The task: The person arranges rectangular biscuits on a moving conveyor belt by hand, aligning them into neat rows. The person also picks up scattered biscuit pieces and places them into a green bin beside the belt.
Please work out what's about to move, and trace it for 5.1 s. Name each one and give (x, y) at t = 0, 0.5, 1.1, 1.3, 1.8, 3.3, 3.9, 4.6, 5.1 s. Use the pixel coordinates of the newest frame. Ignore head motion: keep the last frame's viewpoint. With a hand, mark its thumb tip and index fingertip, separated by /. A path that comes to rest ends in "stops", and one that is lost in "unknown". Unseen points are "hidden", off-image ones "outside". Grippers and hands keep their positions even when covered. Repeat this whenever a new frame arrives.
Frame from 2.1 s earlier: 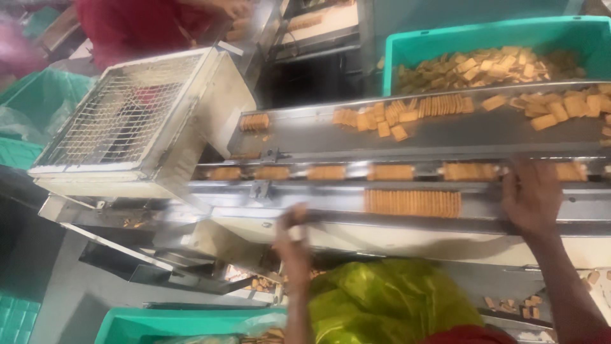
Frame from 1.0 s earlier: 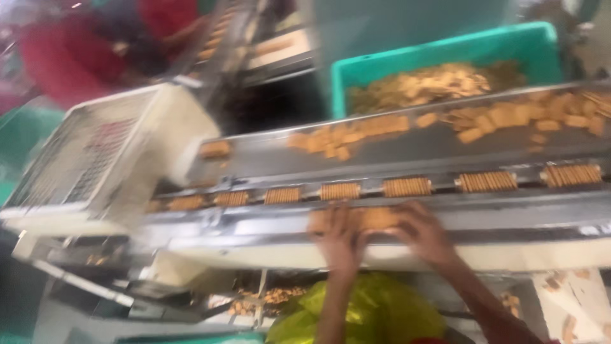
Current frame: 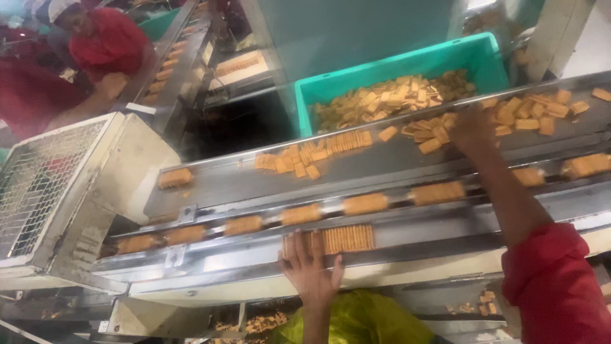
small handful of biscuits: (470, 122) (465, 124) (457, 133) (430, 166) (373, 241) hidden hidden hidden hidden
small handful of biscuits: hidden hidden hidden hidden (427, 147) (427, 147) (430, 147) (394, 130) (349, 165)
left hand: (339, 254)/(314, 229) (340, 252)/(315, 227) (340, 250)/(314, 225) (340, 250)/(315, 226) (336, 251)/(315, 226) (323, 254)/(308, 231) stops
right hand: (454, 125)/(463, 115) (453, 126)/(457, 126) (453, 129)/(462, 119) (437, 175)/(437, 161) (375, 253)/(380, 222) (399, 226)/(398, 216) (432, 155)/(438, 145) (403, 134)/(398, 127) (349, 172)/(345, 168)

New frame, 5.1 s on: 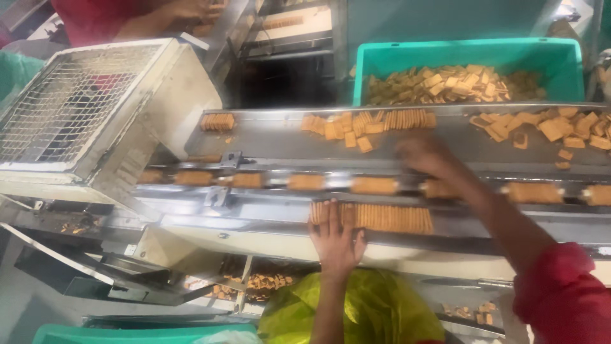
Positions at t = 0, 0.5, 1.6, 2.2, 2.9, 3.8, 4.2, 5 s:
small handful of biscuits: (406, 148) (376, 145) hidden hidden hidden hidden hidden hidden
right hand: (400, 156)/(396, 152) (377, 147)/(379, 137) (547, 191)/(553, 192) outside outside (509, 168)/(512, 163) (568, 181)/(574, 179) (521, 149)/(530, 134)

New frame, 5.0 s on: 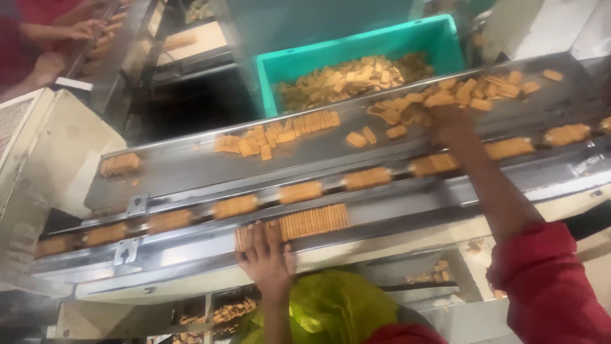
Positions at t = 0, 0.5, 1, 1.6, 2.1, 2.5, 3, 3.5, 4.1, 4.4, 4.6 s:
long row of stacked biscuits: (292, 226) (295, 224) (296, 226) (295, 225) (295, 225) (296, 224) (306, 220) (306, 223) stops
small handful of biscuits: (361, 138) (361, 138) (351, 140) (342, 141) (355, 150) (348, 224) (357, 221) hidden hidden hidden hidden
right hand: (422, 130)/(426, 115) (388, 124)/(393, 115) (361, 134)/(371, 120) (345, 144)/(357, 137) (363, 148)/(370, 138) (359, 226)/(368, 200) (353, 228)/(361, 199) (448, 140)/(448, 121) (384, 117)/(389, 105) (396, 113)/(402, 106) (400, 114)/(404, 107)

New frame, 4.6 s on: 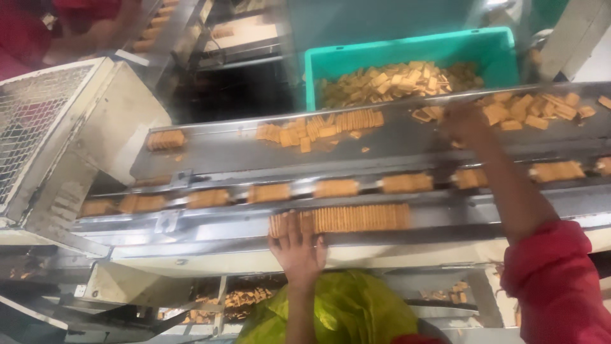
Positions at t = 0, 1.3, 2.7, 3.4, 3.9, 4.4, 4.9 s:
long row of stacked biscuits: (340, 219) (336, 213) (339, 215) (319, 216) (306, 221) stops
small handful of biscuits: hidden hidden (461, 146) (390, 213) hidden hidden hidden
left hand: (319, 234)/(304, 213) (316, 230)/(300, 207) (319, 233)/(305, 210) (304, 230)/(281, 205) (294, 234)/(262, 208) (289, 234)/(264, 210) (289, 232)/(266, 211)
right hand: (442, 123)/(447, 117) (371, 205)/(355, 183) (459, 154)/(470, 136) (384, 227)/(391, 210) (385, 217)/(384, 204) (432, 184)/(424, 168) (428, 142)/(439, 137)

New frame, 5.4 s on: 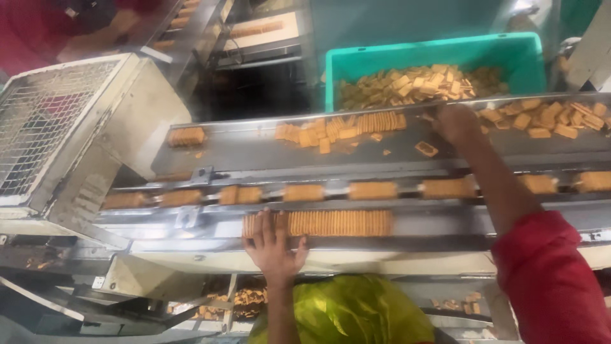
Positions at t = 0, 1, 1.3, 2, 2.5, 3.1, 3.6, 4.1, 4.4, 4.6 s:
long row of stacked biscuits: (318, 224) (321, 220) (324, 220) (324, 221) (320, 218) (323, 212) (343, 213) (332, 214) (321, 215) (321, 215)
right hand: (430, 122)/(440, 116) (396, 242)/(400, 216) (410, 224)/(420, 201) (454, 195)/(459, 172) (415, 190)/(414, 178) (408, 223)/(413, 206) (396, 228)/(399, 210) (395, 228)/(389, 208) (389, 226)/(391, 210) (390, 225)/(394, 207)

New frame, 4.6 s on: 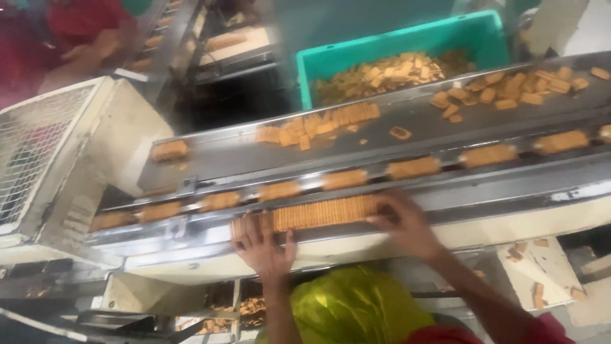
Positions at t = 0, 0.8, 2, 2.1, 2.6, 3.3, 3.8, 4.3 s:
right hand: (372, 216)/(374, 199) (390, 180)/(388, 171) (382, 189)/(379, 179) (388, 184)/(386, 177) (387, 181)/(385, 174) (391, 177)/(390, 168) (387, 183)/(387, 175) (394, 173)/(394, 168)

